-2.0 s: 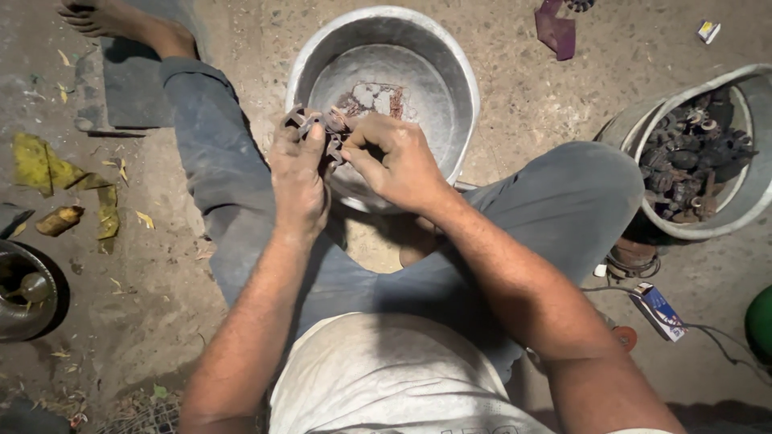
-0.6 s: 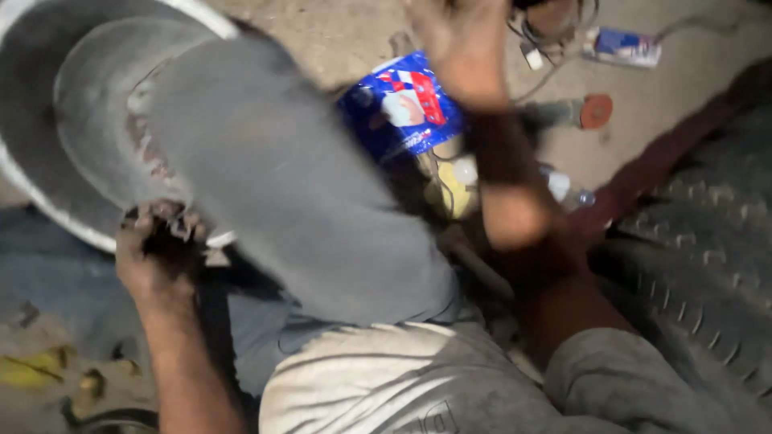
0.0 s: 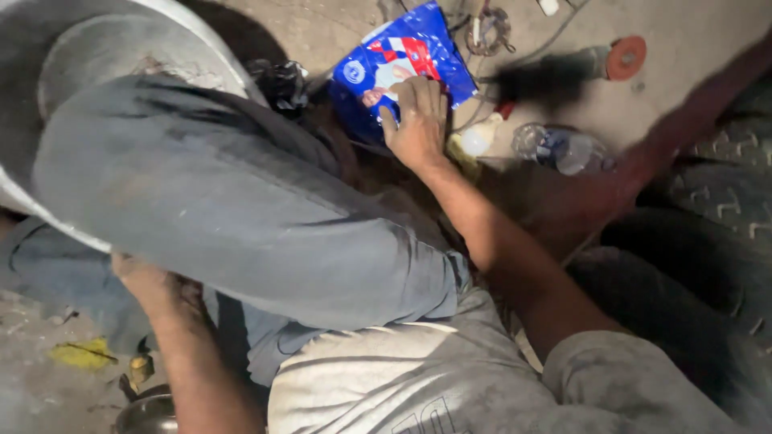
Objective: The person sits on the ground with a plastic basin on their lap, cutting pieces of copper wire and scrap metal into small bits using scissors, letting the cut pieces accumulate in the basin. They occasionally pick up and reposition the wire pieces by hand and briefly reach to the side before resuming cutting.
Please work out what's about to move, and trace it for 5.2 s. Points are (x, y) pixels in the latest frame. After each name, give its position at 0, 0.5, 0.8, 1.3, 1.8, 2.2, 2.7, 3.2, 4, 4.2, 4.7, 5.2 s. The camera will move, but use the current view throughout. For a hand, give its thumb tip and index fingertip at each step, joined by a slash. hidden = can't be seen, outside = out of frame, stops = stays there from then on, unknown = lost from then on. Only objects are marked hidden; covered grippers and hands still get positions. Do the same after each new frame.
thin strand of copper wire: hidden hidden hidden hidden (101, 317) (117, 313) (150, 269) (161, 239) (153, 259) (141, 258) (137, 307) (123, 314)
left hand: (145, 218)/(143, 201) (188, 219)/(186, 233) (309, 231)/(290, 226) (279, 222)/(262, 208) (145, 320)/(105, 310) (54, 400)/outside (163, 297)/(179, 279) (177, 273)/(186, 260) (169, 256)/(166, 256) (103, 272)/(154, 258) (37, 312)/(43, 311) outside/(21, 335)
right hand: (380, 102)/(390, 84) outside unknown

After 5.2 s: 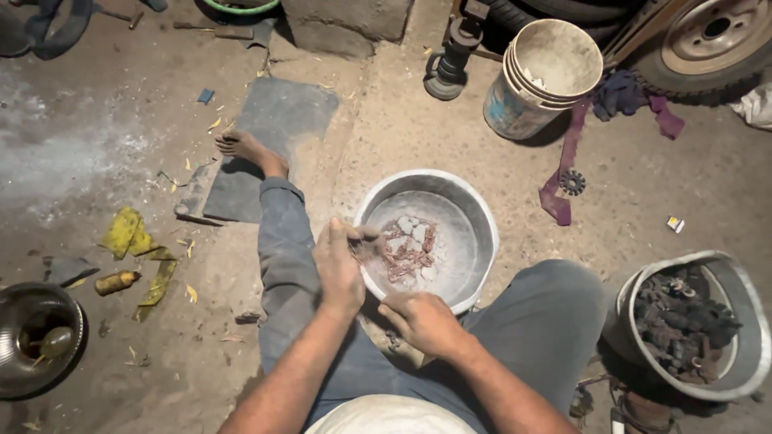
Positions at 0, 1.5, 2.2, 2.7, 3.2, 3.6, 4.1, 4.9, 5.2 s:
thin strand of copper wire: (374, 277) (356, 287) hidden hidden hidden (417, 238) (403, 244) (424, 265) (387, 251)
left hand: (329, 224)/(352, 235) (332, 245)/(350, 251) (299, 209)/(318, 213) (314, 229)/(335, 249) (355, 247)/(365, 260) (414, 219)/(414, 218) (375, 202)/(404, 215) (431, 279)/(422, 266) (365, 208)/(376, 219)
right hand: (383, 311)/(388, 309) (371, 317)/(370, 317) (396, 275)/(401, 268) unknown

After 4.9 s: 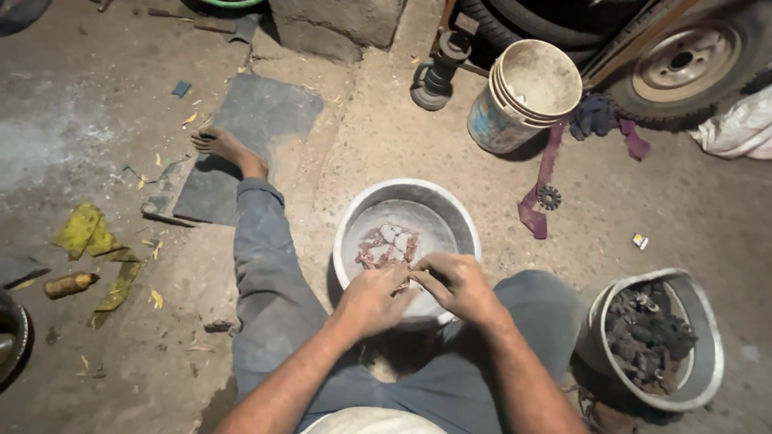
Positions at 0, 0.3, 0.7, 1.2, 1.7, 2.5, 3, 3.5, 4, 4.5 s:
thin strand of copper wire: (408, 278) (370, 263) (383, 274) hidden hidden (442, 263) (395, 280) (394, 275) (377, 296) (381, 294)
left hand: (415, 293)/(406, 280) (349, 218)/(360, 229) (376, 237)/(374, 239) (367, 224)/(400, 244) (422, 245)/(416, 209) (442, 265)/(448, 272) (393, 265)/(404, 283) (391, 289)/(392, 281) (370, 294)/(372, 313) (380, 299)/(383, 300)
right hand: (417, 270)/(422, 265) (384, 289)/(385, 284) (384, 287)/(383, 284) (420, 272)/(412, 223) (438, 234)/(420, 209) (483, 227)/(461, 245) (404, 277)/(405, 265) (400, 272)/(405, 281) (388, 299)/(387, 285) (388, 296)/(391, 287)

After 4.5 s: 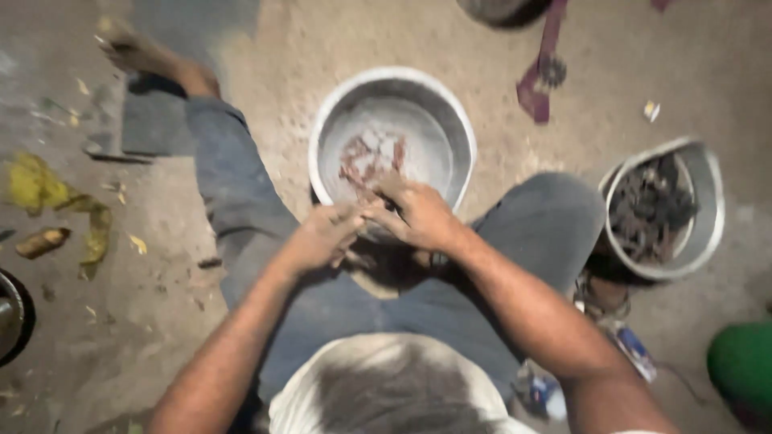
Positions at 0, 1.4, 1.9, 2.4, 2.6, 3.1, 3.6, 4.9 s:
small metal stator with copper windings: hidden hidden hidden (399, 214) (386, 198) (382, 172) (389, 158) (391, 162)
left hand: (361, 215)/(366, 215) (407, 243)/(396, 237) (393, 284)/(392, 267) (415, 232)/(412, 186) (398, 212)/(382, 162) (376, 198)/(363, 153) (383, 182)/(361, 147) (373, 168)/(369, 163)
right hand: (369, 211)/(373, 200) (492, 152)/(491, 152) unknown

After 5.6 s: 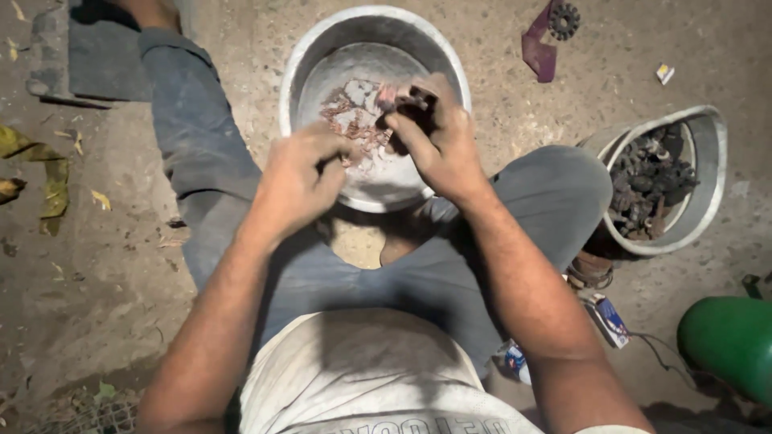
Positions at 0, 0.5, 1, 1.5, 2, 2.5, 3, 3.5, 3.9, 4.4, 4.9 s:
small metal stator with copper windings: (405, 104) (473, 64) (447, 86) (428, 91) (407, 102) (406, 115) (396, 118) (389, 125) (392, 143) (385, 161) (399, 137)
left hand: (333, 156)/(349, 144) (320, 178)/(319, 177) (356, 119)/(366, 78) (394, 124)/(395, 104) (368, 112)/(367, 102) (382, 135)/(380, 98) (373, 142)/(379, 106) (362, 140)/(368, 107) (371, 146)/(372, 124) (357, 131)/(358, 136) (333, 119)/(335, 120)
right hand: (387, 129)/(392, 107) (449, 85)/(445, 68) (433, 107)/(425, 88) (425, 115)/(406, 82) (411, 121)/(396, 95) (412, 118)/(412, 83) (391, 140)/(401, 78) (393, 145)/(396, 93) (402, 143)/(394, 113) (400, 173)/(375, 130) (405, 140)/(396, 111)

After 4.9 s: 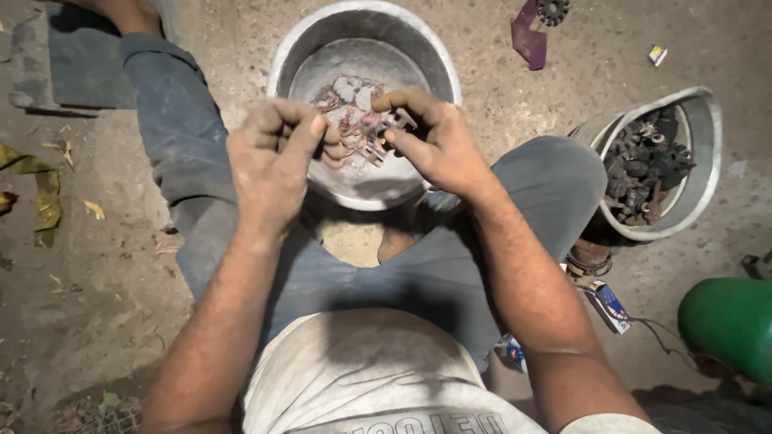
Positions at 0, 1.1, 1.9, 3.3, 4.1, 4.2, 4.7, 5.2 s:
small metal stator with copper windings: (384, 133) (378, 135) (383, 164) (389, 126) (370, 103) (368, 104) (363, 110) (346, 106)
left hand: (314, 117)/(316, 119) (348, 129)/(341, 119) (291, 102)/(295, 98) (372, 132)/(376, 106) (361, 134)/(352, 92) (358, 134)/(350, 94) (343, 124)/(330, 101) (333, 110)/(332, 108)
right hand: (389, 136)/(379, 106) (382, 141)/(382, 118) (385, 162)/(379, 145) (403, 135)/(394, 113) (381, 148)/(383, 117) (378, 149)/(382, 120) (370, 143)/(374, 117) (373, 152)/(354, 116)

